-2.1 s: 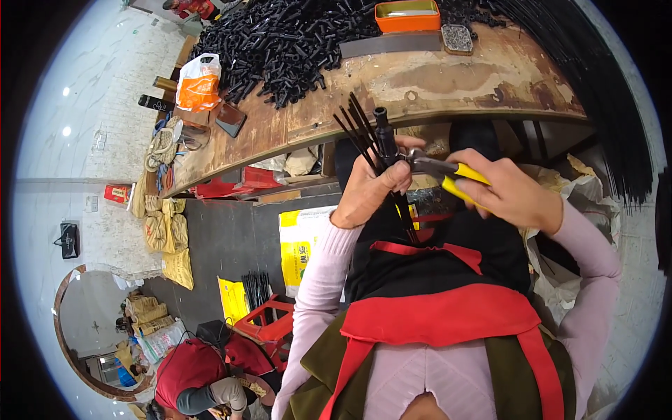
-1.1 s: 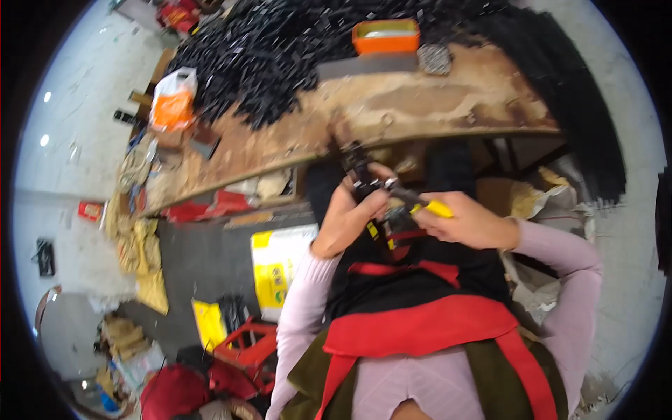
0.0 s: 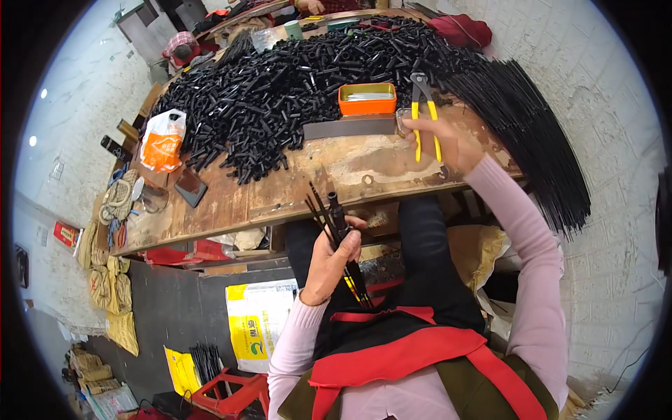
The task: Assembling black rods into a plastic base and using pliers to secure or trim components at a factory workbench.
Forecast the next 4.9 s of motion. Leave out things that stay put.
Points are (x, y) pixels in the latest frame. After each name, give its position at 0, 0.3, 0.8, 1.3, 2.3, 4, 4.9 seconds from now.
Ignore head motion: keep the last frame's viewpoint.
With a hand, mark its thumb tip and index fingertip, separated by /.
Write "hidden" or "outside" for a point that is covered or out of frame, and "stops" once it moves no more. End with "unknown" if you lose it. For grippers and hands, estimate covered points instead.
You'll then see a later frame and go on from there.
yellow-handled pliers: (424, 113) (407, 180) (404, 225) (402, 226) (413, 262) (415, 158) (415, 158)
black rod assembly with plastic sleeve: (342, 246) (343, 255) (350, 265) (349, 261) (353, 256) (267, 255) (384, 258)
left hand: (357, 232)/(361, 224) (352, 244)/(362, 218) (344, 255)/(373, 228) (343, 252)/(374, 227) (341, 243)/(374, 240) (171, 254)/(191, 224) (366, 240)/(375, 225)
right hand: (406, 124)/(402, 126) (389, 208)/(383, 208) (377, 253)/(372, 247) (376, 253)/(373, 246) (412, 270)/(411, 269) (386, 298)/(374, 280) (381, 255)/(371, 232)

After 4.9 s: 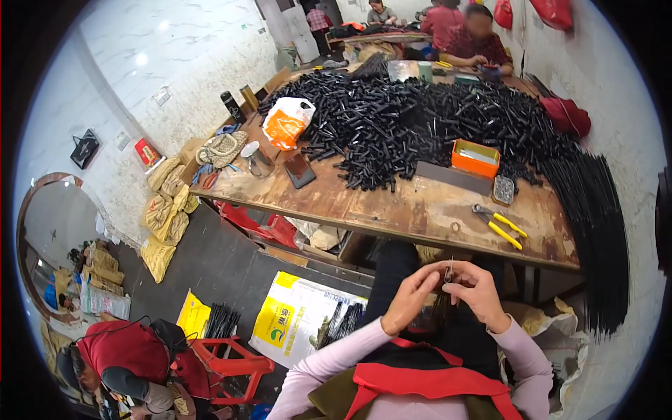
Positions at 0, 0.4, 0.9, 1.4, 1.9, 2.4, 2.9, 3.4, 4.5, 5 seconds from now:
black rod assembly with plastic sleeve: (443, 296) (439, 293) (439, 308) (439, 309) (439, 301) (444, 297) (446, 289) (456, 276) (456, 298) (454, 299)
left hand: (436, 276)/(446, 268) (444, 282)/(444, 272) (445, 294)/(436, 288) (444, 292)/(442, 289) (447, 286)/(444, 280) (448, 283)/(444, 278) (447, 278)/(445, 274) (456, 268)/(453, 259) (476, 286)/(483, 273) (478, 280)/(482, 272)
right hand: (443, 292)/(442, 271) (453, 287)/(456, 274) (448, 295)/(463, 289) (453, 303)/(462, 290) (456, 295)/(469, 280) (457, 294)/(463, 282) (473, 267)/(473, 253) (519, 194)/(522, 185) (494, 265)/(489, 259) (491, 272)/(491, 262)

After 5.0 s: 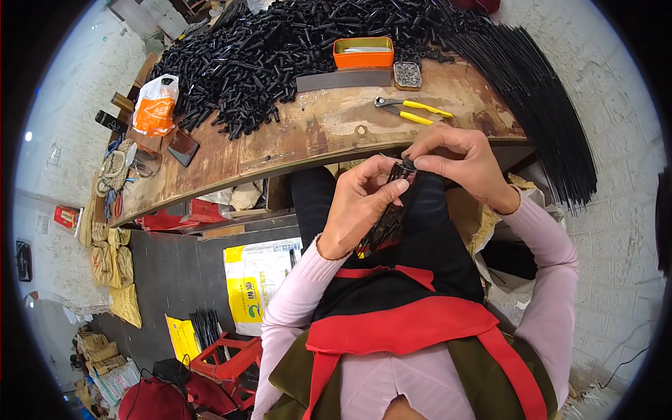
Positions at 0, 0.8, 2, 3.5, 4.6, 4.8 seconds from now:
yellow-handled pliers: (411, 109) (411, 109) (411, 109) (411, 109) (385, 193) (381, 209)
black rod assembly with plastic sleeve: (386, 215) (399, 210) (407, 204) (314, 192) (338, 213) (338, 226)
small black plastic cap: (407, 165) (426, 175) (427, 176) (287, 148) (314, 190) (318, 201)
left hand: (406, 183)/(408, 173) (410, 174)/(418, 177) (416, 193)/(418, 187) (296, 154)/(294, 135) (335, 191)/(344, 171) (341, 207)/(349, 185)
right hand: (420, 169)/(415, 158) (431, 192)/(428, 165) (435, 184)/(425, 173) (333, 194)/(339, 190) (395, 202)/(377, 178) (395, 219)/(367, 193)

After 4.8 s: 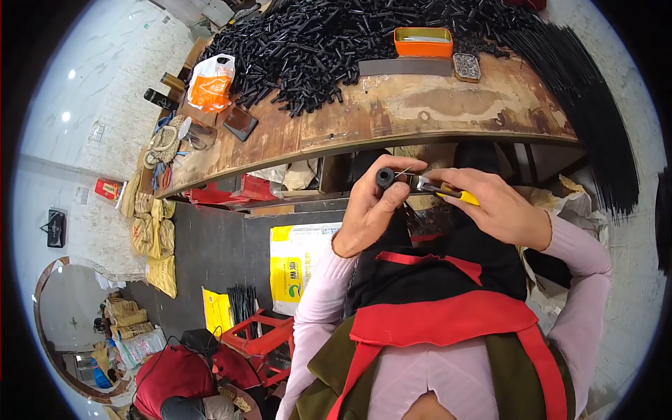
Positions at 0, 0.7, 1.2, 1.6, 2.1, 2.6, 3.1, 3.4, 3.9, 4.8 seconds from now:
yellow-handled pliers: (445, 190) (476, 218) (480, 219) (475, 218) (463, 198) (468, 186) (458, 71) (458, 63) (486, 77) (480, 151)
black rod assembly with plastic sleeve: (403, 204) (415, 217) (430, 204) (424, 203) (420, 202) (426, 191) (412, 164) (415, 159) (414, 182) (422, 196)
small black plastic cap: (385, 177) (412, 199) (425, 183) (418, 181) (412, 179) (417, 167) (405, 141) (414, 139) (414, 156) (427, 165)
left hand: (409, 184)/(416, 165) (432, 209)/(438, 179) (441, 191)/(449, 169) (434, 196)/(447, 173) (433, 191)/(428, 179) (439, 181)/(439, 161) (407, 139)/(425, 143) (418, 136)/(433, 143) (413, 158)/(427, 138) (419, 165)/(443, 144)
right hand: (456, 203)/(432, 174) (474, 241)/(464, 214) (487, 254)/(474, 240) (486, 247)/(473, 229) (473, 210)/(471, 210) (473, 200)/(479, 190) (479, 76)/(472, 67) (474, 67)/(470, 62) (470, 87)/(466, 88) (440, 172)/(442, 165)

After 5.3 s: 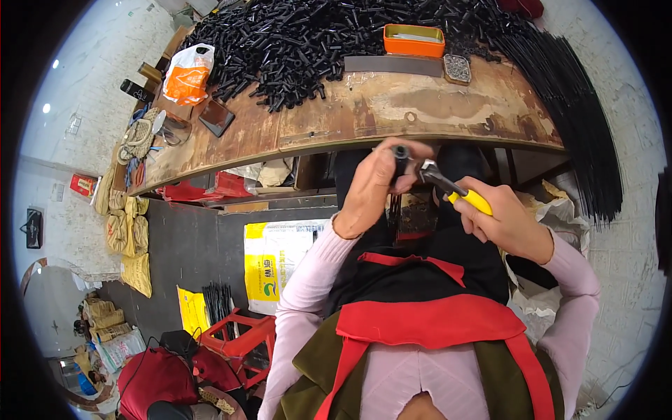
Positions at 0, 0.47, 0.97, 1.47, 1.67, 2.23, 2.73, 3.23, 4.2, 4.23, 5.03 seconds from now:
yellow-handled pliers: (454, 189) (473, 194) (475, 194) (502, 121) (515, 112) (513, 123) stops
black rod assembly with plastic sleeve: (397, 189) (410, 193) (417, 196) (197, 159) (260, 189) hidden hidden hidden hidden hidden hidden
small black plastic cap: (400, 154) (415, 165) (422, 173) (66, 72) hidden hidden hidden hidden hidden hidden hidden
bunch of thin black rods: hidden hidden hidden hidden hidden hidden (580, 85) (565, 36) (423, 14) (419, 2) (362, 65)
left hand: (388, 149)/(419, 148) (405, 164)/(426, 176) (415, 172)/(432, 185) (70, 101)/(99, 59) (196, 93)/(233, 96) (318, 221)/(314, 212) (342, 199)/(341, 187) (343, 205)/(345, 193) (422, 53)/(426, 42) (432, 59)/(438, 52) (370, 78)/(385, 85)
right hand: (458, 201)/(450, 195) (468, 205)/(473, 218) (477, 215)/(476, 224) (491, 134)/(499, 127) (508, 121)/(515, 117) (549, 113)/(554, 113) (567, 76)/(571, 84) (560, 34)/(565, 36) outside outside (518, 63)/(524, 71)

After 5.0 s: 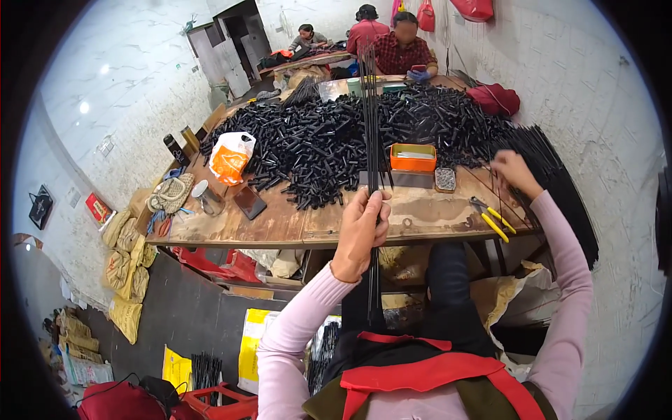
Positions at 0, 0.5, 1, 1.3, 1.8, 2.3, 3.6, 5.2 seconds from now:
bunch of thin black rods: (373, 184) (372, 180) (388, 198) (402, 204) (400, 201) (396, 220) (403, 183) (401, 201)
single thin black rod: (500, 184) (386, 174) hidden hidden hidden hidden hidden hidden
left hand: (377, 193)/(387, 198) (378, 195)/(389, 196) (383, 217)/(406, 216) (393, 208)/(418, 208) (393, 197)/(412, 199) (377, 196)/(402, 203) (409, 216)/(413, 197) (400, 186)/(404, 179)
right hand: (489, 165)/(495, 171) (387, 153)/(397, 169) (377, 81)/(360, 96) (395, 107)/(376, 118) (395, 153)/(378, 162) (396, 269)/(390, 262) (411, 157)/(411, 156) (441, 205)/(413, 175)

